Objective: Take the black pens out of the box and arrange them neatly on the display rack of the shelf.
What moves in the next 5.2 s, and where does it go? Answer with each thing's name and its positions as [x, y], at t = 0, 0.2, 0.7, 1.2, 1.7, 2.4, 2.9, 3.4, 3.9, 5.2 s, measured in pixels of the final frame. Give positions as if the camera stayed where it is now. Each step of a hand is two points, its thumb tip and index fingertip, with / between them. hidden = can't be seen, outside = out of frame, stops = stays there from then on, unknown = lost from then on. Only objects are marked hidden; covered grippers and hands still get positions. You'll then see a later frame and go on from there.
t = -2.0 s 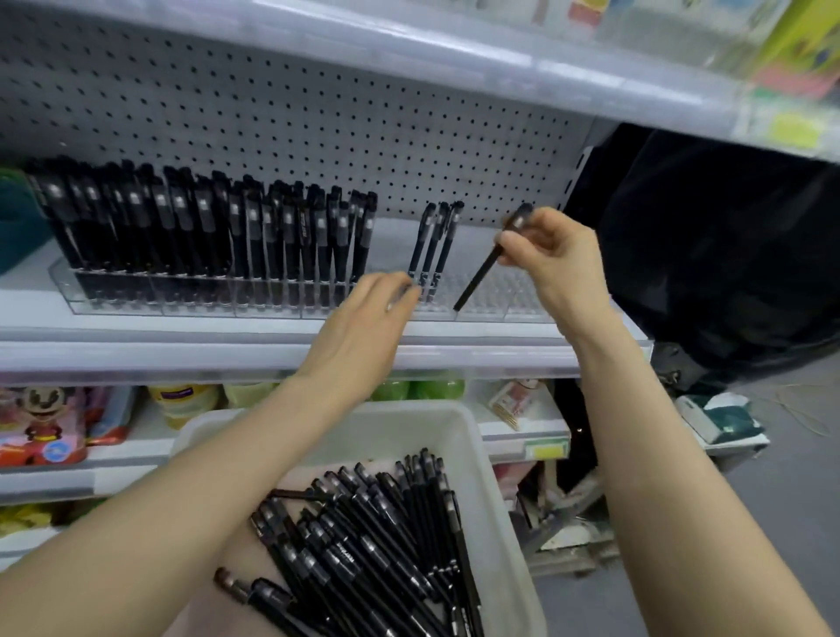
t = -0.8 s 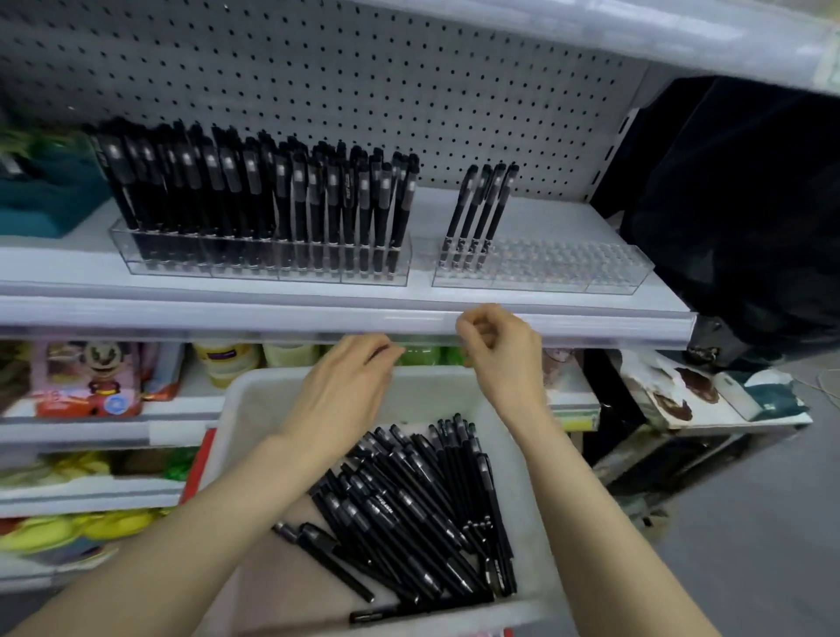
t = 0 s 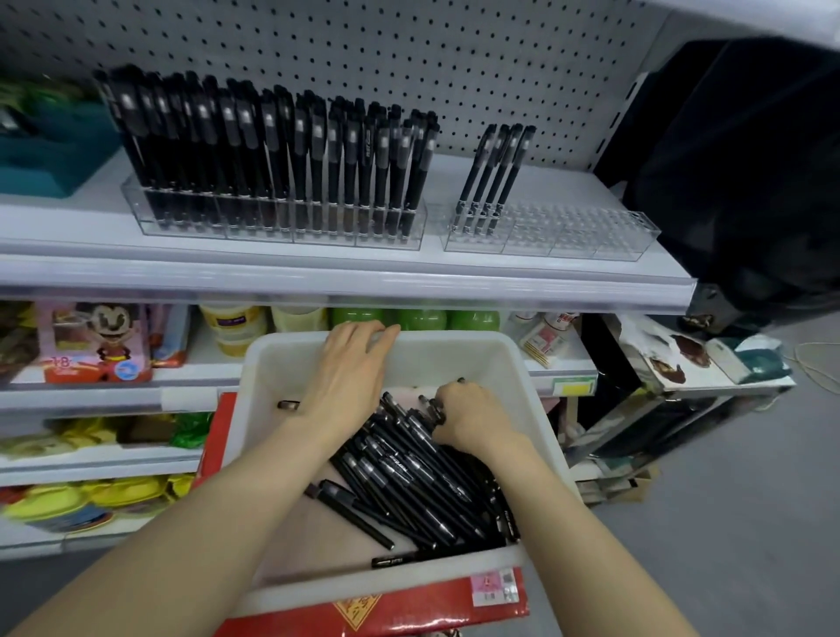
black gel pen: hidden [457, 417] [577, 172] [545, 146] [528, 173] stops
black gel pen: hidden hidden hidden hidden hidden hidden [452, 407] [585, 175] [536, 175] [533, 176]
left hand: [373, 370]/[388, 329] [368, 375]/[387, 330] [432, 279]/[467, 220] [428, 267]/[458, 217] [429, 268]/[461, 215] [384, 359]/[408, 313] [382, 366]/[408, 318] [457, 251]/[490, 201] [447, 251]/[488, 204] [369, 371]/[407, 324]
right hand: [443, 428]/[446, 417] [441, 403]/[455, 405] [597, 148]/[593, 165] [554, 126]/[553, 128] [526, 176]/[526, 179] [445, 386]/[447, 392] [446, 390]/[448, 392] [604, 156]/[608, 155] [540, 173]/[541, 168] [422, 420]/[428, 410]

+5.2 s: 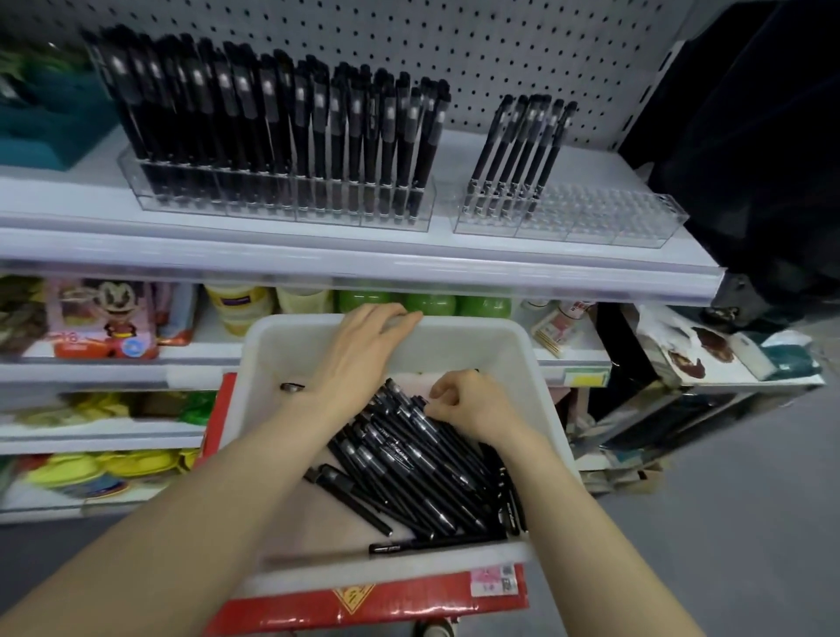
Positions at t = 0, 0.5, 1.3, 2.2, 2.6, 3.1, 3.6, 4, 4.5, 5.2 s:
black gel pen: hidden [458, 396] [604, 132] [561, 159] stops
black gel pen: hidden hidden hidden hidden hidden hidden [477, 416] [506, 284] [507, 267] [647, 121]
left hand: [372, 356]/[412, 309] [372, 363]/[413, 313] [473, 241]/[518, 193] [470, 247]/[513, 193] [429, 327]/[447, 291] [390, 374]/[415, 331] [403, 366]/[414, 335] [489, 319]/[473, 312] [494, 308]/[480, 312] [474, 234]/[500, 193]
right hand: [426, 408]/[432, 398] [446, 358]/[450, 365] [634, 107]/[624, 108] [580, 161]/[579, 146] [496, 290]/[492, 284] [479, 390]/[468, 379] [468, 351]/[465, 347] [533, 241]/[539, 234] [521, 236]/[528, 213] [662, 99]/[670, 86]

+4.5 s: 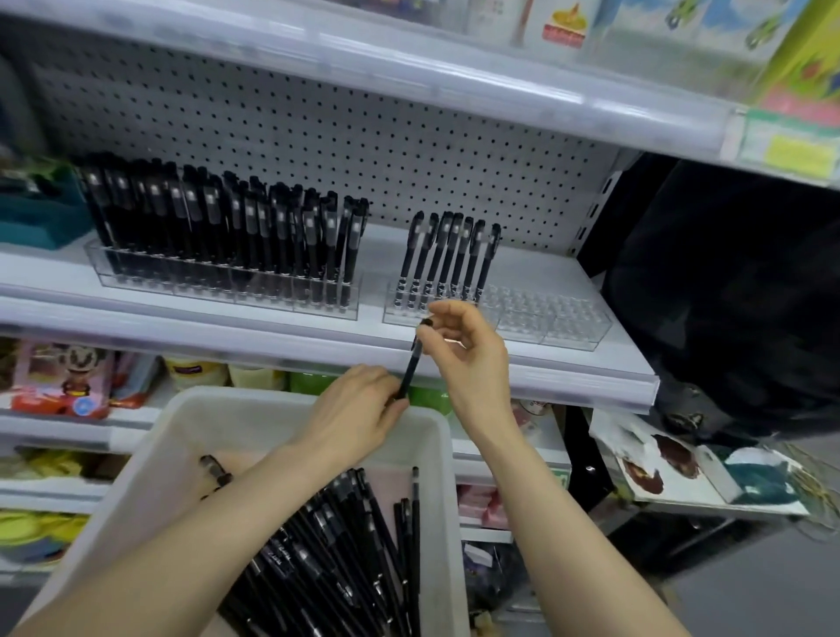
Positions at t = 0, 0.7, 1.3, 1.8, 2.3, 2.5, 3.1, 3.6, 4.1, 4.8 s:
black gel pen: [413, 360] [540, 240] [502, 266] stops
black gel pen: hidden hidden hidden hidden hidden [369, 517] [545, 297] [536, 243] [514, 266] [511, 269]
left hand: [406, 398]/[396, 401] [399, 325]/[423, 291] [390, 334]/[419, 290] [303, 439]/[320, 397] [298, 441]/[318, 397] [296, 446]/[317, 398] [423, 338]/[449, 297] [438, 330]/[458, 295] [441, 331]/[461, 291] [310, 442]/[342, 401]
right hand: [421, 332]/[426, 312] [551, 223]/[556, 213] [503, 274]/[508, 263] [382, 440]/[379, 424] [363, 496]/[374, 482] [362, 485]/[365, 475] [559, 278]/[557, 281] [545, 230]/[543, 222] [518, 265]/[515, 266] [376, 471]/[378, 462]

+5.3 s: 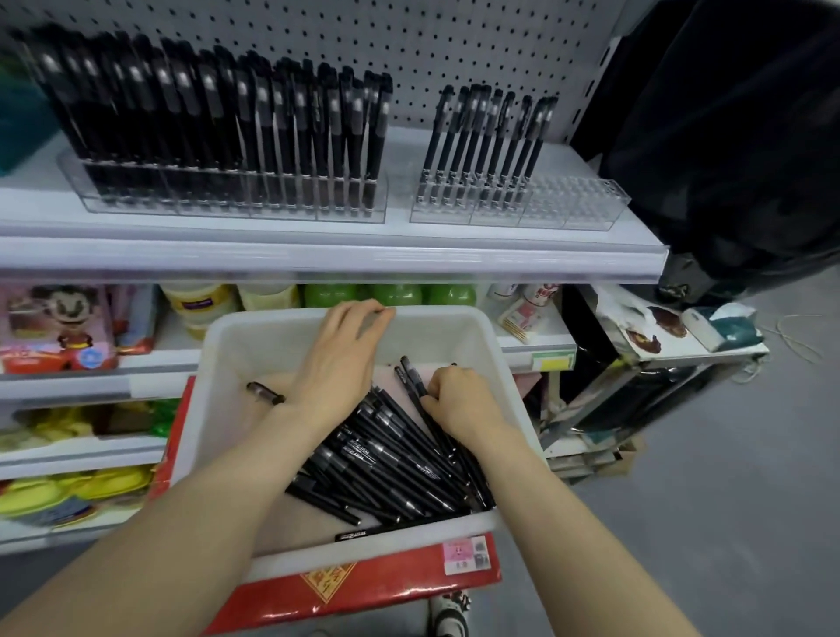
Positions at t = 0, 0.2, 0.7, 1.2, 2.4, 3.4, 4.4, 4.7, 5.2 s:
black gel pen: [430, 410] [433, 409] [498, 266] [602, 113] [547, 152] stops
black gel pen: hidden hidden hidden hidden hidden [436, 412] [625, 108] [593, 117] [566, 153]
left hand: [366, 351]/[387, 307] [366, 353]/[386, 308] [395, 317]/[412, 288] [491, 216]/[503, 177] [413, 285]/[427, 249] [366, 352]/[386, 306] [524, 226]/[534, 178] [517, 233]/[522, 194] [512, 237]/[521, 193]
right hand: [427, 396]/[434, 400] [430, 398]/[437, 403] [496, 268]/[503, 260] [603, 113]/[603, 112] [540, 182]/[553, 152] [416, 379]/[431, 386] [643, 87]/[646, 88] [602, 103]/[603, 105] [566, 154]/[567, 154]

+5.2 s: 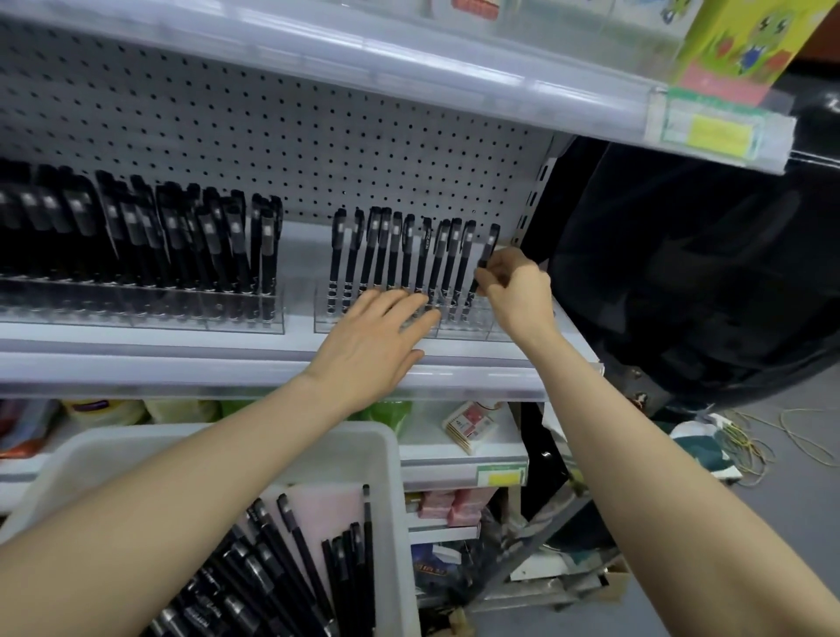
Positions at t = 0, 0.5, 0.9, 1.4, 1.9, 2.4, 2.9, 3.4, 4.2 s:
black gel pen: hidden hidden hidden [309, 558] [351, 430] [513, 274] [499, 256] [490, 268] [489, 269]
left hand: [420, 353]/[431, 307] [301, 418]/[314, 377] [231, 473]/[252, 421] [242, 473]/[259, 419] [219, 485]/[262, 432] [416, 331]/[434, 284] [393, 338]/[429, 295] [397, 340]/[429, 292] [212, 477]/[234, 431]
right hand: [481, 269]/[485, 268] [412, 346]/[417, 327] [299, 511]/[306, 503] [306, 534]/[312, 538] [350, 418]/[356, 404] [523, 265]/[521, 267] [502, 253]/[503, 251] [490, 279]/[490, 275] [292, 497]/[289, 495]

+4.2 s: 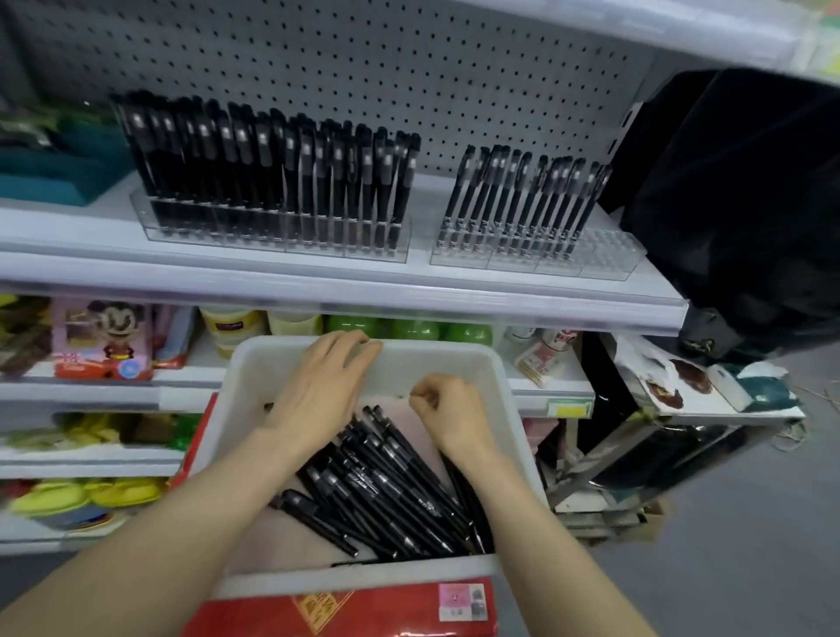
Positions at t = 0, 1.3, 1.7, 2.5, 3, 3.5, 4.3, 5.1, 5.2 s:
black gel pen: hidden [453, 311] [475, 311] [626, 183] [605, 206] stops
black gel pen: hidden hidden hidden hidden hidden hidden [416, 448] [480, 341] [516, 309]
left hand: [353, 380]/[369, 343] [427, 349]/[419, 343] [448, 329]/[441, 310] [453, 266]/[479, 228] [453, 265]/[479, 228] [435, 301]/[456, 264] [353, 389]/[367, 341] [338, 383]/[365, 356] [373, 354]/[398, 334]
right hand: [416, 401]/[412, 400] [491, 285]/[508, 247] [487, 318]/[487, 318] [630, 179]/[625, 178] [601, 216]/[600, 217] [591, 237]/[601, 217] [400, 434]/[414, 433] [475, 332]/[479, 329] [513, 298]/[517, 301]

